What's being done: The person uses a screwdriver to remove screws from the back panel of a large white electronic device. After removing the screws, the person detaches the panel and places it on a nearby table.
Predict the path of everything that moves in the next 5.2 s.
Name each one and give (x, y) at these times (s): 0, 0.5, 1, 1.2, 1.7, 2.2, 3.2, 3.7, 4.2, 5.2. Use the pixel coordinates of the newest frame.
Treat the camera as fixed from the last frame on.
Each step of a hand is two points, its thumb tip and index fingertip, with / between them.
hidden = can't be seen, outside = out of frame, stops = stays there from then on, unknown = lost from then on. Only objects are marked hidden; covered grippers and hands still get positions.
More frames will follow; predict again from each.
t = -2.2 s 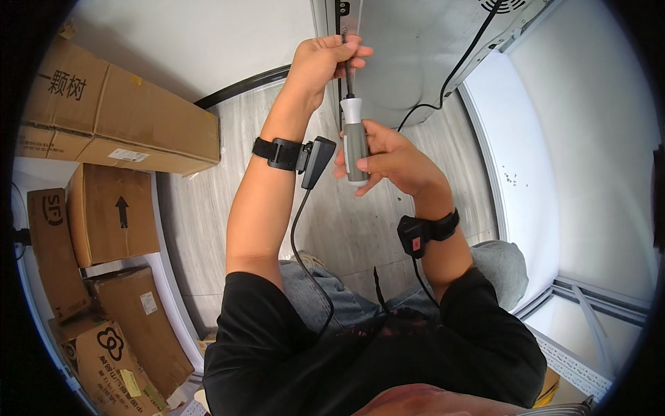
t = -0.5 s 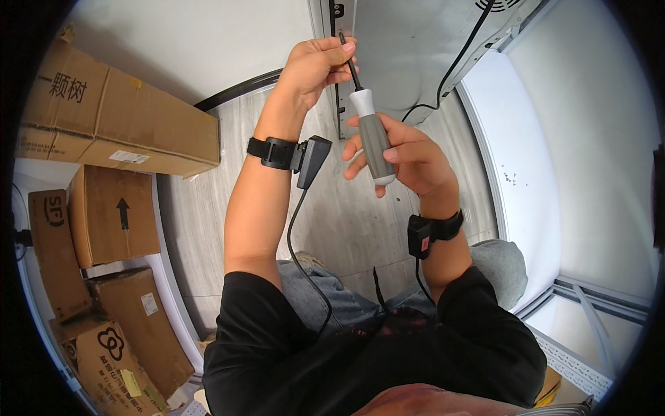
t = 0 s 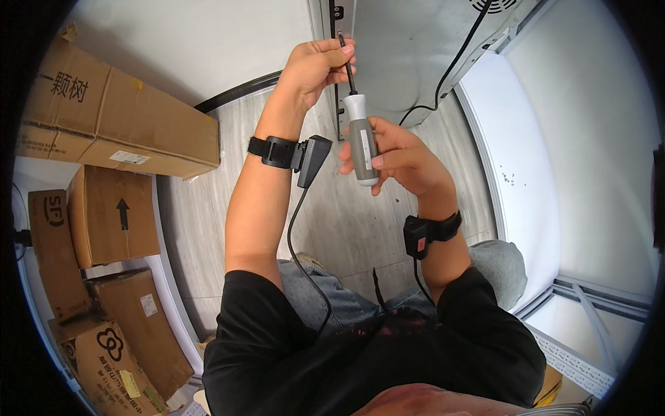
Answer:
screwdriver with grey and white handle: (356, 109) (357, 109) (357, 109) (355, 110) (352, 112) (357, 118) (541, 171) (522, 222) (522, 211) (455, 138)
small metal screw: (340, 33) (338, 33) (340, 33) (339, 33) (339, 34) (337, 38) (513, 127) (496, 179) hidden hidden
left hand: (351, 45)/(356, 46) (350, 44)/(355, 45) (351, 43)/(356, 46) (350, 44)/(354, 47) (344, 43)/(353, 45) (335, 39)/(354, 48) (512, 123)/(513, 129) (494, 181)/(495, 178) (497, 183)/(497, 178) (424, 117)/(430, 112)
right hand: (365, 159)/(352, 130) (369, 160)/(352, 132) (369, 157)/(351, 131) (360, 162)/(349, 137) (360, 161)/(350, 137) (369, 167)/(358, 141) (555, 197)/(544, 188) (526, 238)/(522, 234) (527, 229)/(524, 222) (472, 148)/(471, 155)

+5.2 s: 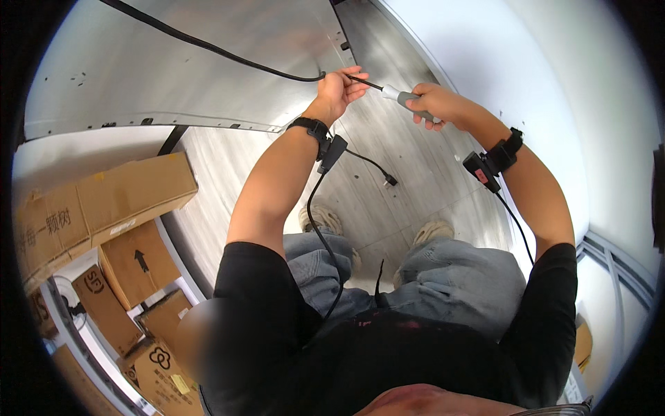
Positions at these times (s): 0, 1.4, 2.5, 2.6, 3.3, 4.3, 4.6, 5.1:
screwdriver with grey and white handle: (391, 93) (380, 104) (377, 104) stops
left hand: (347, 80)/(358, 69) (354, 64)/(363, 64) (363, 66)/(362, 69) stops
right hand: (408, 103)/(414, 111) (400, 120)/(392, 121) (389, 118)/(385, 119) (390, 118)/(384, 119) (381, 122)/(377, 117) (371, 121)/(374, 118) (378, 123)/(379, 121) (375, 128)/(378, 118)

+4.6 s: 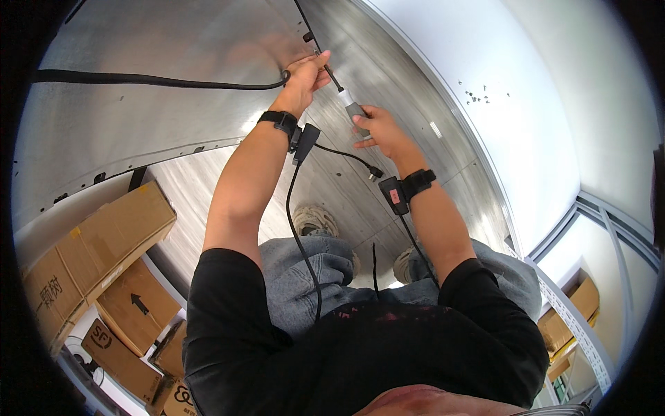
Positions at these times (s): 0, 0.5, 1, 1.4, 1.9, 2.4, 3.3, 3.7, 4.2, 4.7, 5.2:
screwdriver with grey and white handle: (344, 96) (345, 95) (344, 97) (347, 96) (343, 97) (344, 97) (349, 98) (397, 107) (445, 135) (435, 128) (335, 141)
small metal screw: (317, 53) (317, 52) (316, 52) (316, 52) (317, 52) (316, 52) (318, 54) (382, 60) (458, 79) (458, 79) hidden
left hand: (327, 53)/(327, 59) (328, 55)/(327, 60) (324, 56)/(326, 57) (319, 49)/(323, 53) (318, 52)/(323, 54) (313, 54)/(321, 52) (317, 54)/(323, 54) (375, 54)/(378, 55) (446, 77)/(445, 71) (432, 72)/(433, 66) (298, 112)/(310, 104)
right hand: (353, 115)/(353, 112) (351, 122)/(352, 109) (359, 112)/(353, 107) (349, 120)/(355, 105) (347, 123)/(349, 108) (342, 123)/(351, 111) (355, 115)/(356, 113) (401, 125)/(399, 122) (444, 153)/(441, 148) (435, 147)/(433, 142) (348, 151)/(345, 150)

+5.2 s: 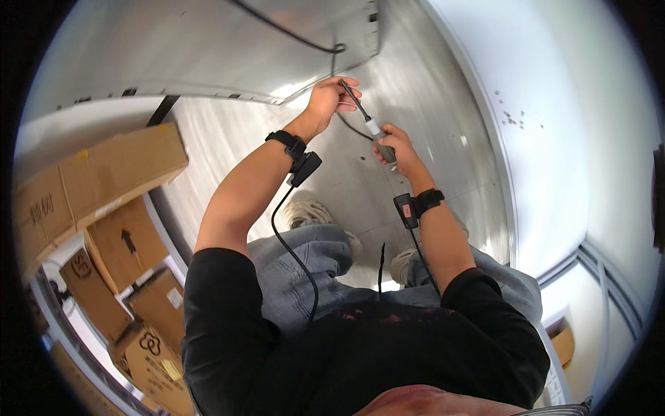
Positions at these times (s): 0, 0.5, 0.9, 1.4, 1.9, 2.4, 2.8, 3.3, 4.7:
screwdriver with grey and white handle: (371, 124) (293, 137) (289, 136) (288, 136) stops
left hand: (342, 86)/(356, 82) (265, 104)/(273, 100) (263, 100)/(271, 95) (263, 100)/(271, 96) (265, 100)/(271, 97) (270, 97)/(272, 99) stops
right hand: (381, 137)/(378, 135) (302, 153)/(302, 148) (298, 152)/(295, 148) (297, 152)/(292, 149) (300, 149)/(288, 150) (288, 155)/(292, 152) (289, 162)/(292, 150) (288, 171)/(291, 155) (289, 173)/(291, 156)

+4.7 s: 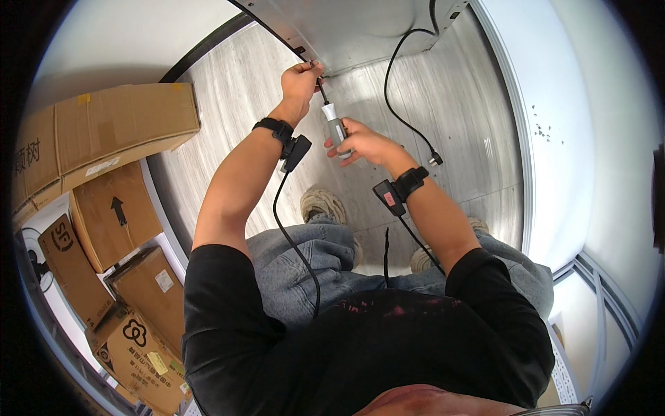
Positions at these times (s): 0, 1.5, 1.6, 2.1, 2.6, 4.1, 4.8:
screwdriver with grey and white handle: (328, 110) (329, 112) (330, 111) (329, 112) (332, 117) (477, 133) (416, 117)
small metal screw: (312, 62) (310, 62) (310, 63) (311, 61) (316, 69) (527, 117) hidden
left hand: (322, 65)/(319, 67) (320, 66)/(318, 68) (320, 66)/(318, 69) (317, 61)/(317, 70) (318, 66)/(322, 70) (526, 120)/(525, 115) (412, 70)/(410, 71)
right hand: (332, 148)/(332, 131) (332, 151)/(332, 140) (331, 149)/(331, 139) (330, 153)/(332, 139) (333, 154)/(337, 142) (471, 149)/(468, 147) (412, 140)/(413, 138)

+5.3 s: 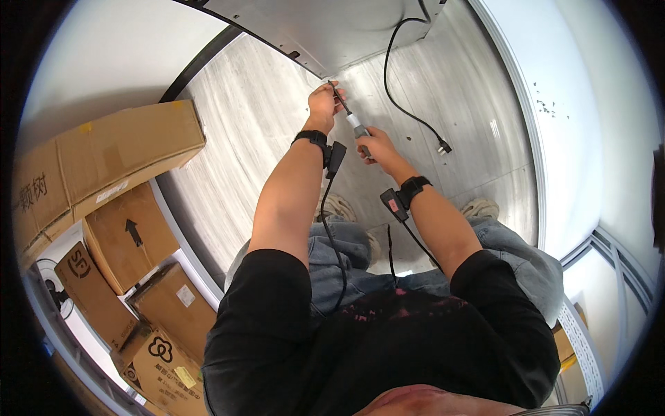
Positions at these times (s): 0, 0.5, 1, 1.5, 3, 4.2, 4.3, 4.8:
right hand: (359, 141)/(359, 139) (348, 132)/(347, 134) (350, 129)/(347, 132) (345, 135)/(349, 129) (348, 144)/(353, 130) (347, 147)/(351, 134) stops

